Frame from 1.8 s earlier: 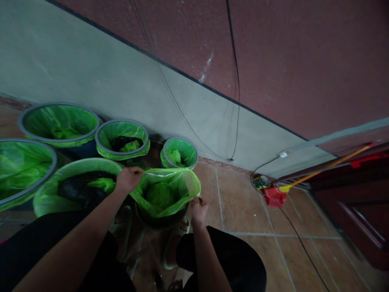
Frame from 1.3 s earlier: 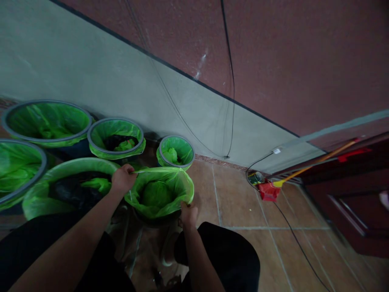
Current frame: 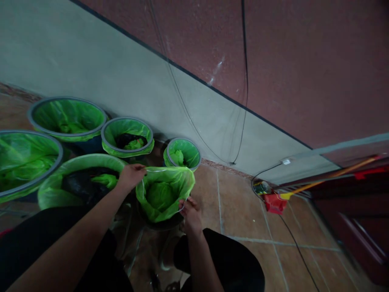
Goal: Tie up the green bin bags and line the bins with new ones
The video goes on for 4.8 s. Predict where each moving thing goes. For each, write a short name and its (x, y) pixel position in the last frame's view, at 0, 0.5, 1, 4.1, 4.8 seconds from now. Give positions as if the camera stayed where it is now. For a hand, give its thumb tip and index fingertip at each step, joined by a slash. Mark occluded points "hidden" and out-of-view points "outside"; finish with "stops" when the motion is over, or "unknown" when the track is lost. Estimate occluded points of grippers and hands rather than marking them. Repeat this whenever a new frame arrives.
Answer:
filled green drawstring bin bag: (163, 193) (166, 196) (177, 204) (166, 204) (168, 200)
left hand: (146, 171)/(148, 171) (146, 162)/(148, 161) (200, 173)/(201, 171) (174, 187)/(176, 190) (178, 183)/(177, 186)
right hand: (184, 200)/(187, 199) (199, 200)/(201, 198) (179, 183)/(179, 173) (174, 188)/(173, 186) (182, 183)/(179, 185)

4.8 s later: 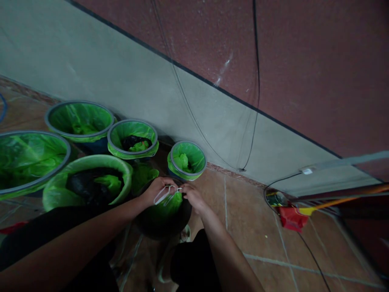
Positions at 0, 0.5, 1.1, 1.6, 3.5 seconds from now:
left hand: (177, 190)/(176, 193) (171, 185)/(168, 189) (170, 179)/(165, 187) (180, 181)/(172, 187) (178, 181)/(177, 186)
right hand: (182, 189)/(179, 192) (187, 191)/(189, 200) (187, 184)/(190, 194) (182, 179)/(182, 182) (175, 186)/(174, 188)

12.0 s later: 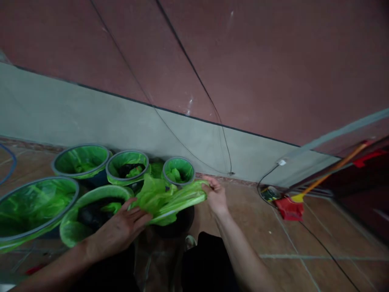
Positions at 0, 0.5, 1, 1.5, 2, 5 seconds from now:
empty green bin bag: (167, 201) (185, 225) (175, 223) (164, 268) outside (170, 235)
right hand: (201, 184)/(202, 178) (252, 229)/(242, 219) (235, 257)/(227, 245) (164, 259)/(159, 248) (187, 246)/(174, 240) (239, 263)/(228, 248)

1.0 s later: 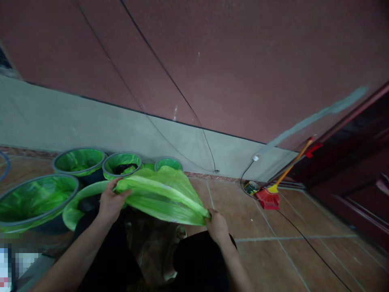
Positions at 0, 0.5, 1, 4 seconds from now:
empty green bin bag: (163, 195) (154, 214) (150, 228) (160, 206)
left hand: (132, 188)/(125, 181) (144, 210)/(150, 200) (138, 202)/(145, 196) (118, 199)/(123, 194)
right hand: (209, 220)/(204, 214) (154, 210)/(150, 205) (170, 202)/(161, 200) (212, 223)/(205, 215)

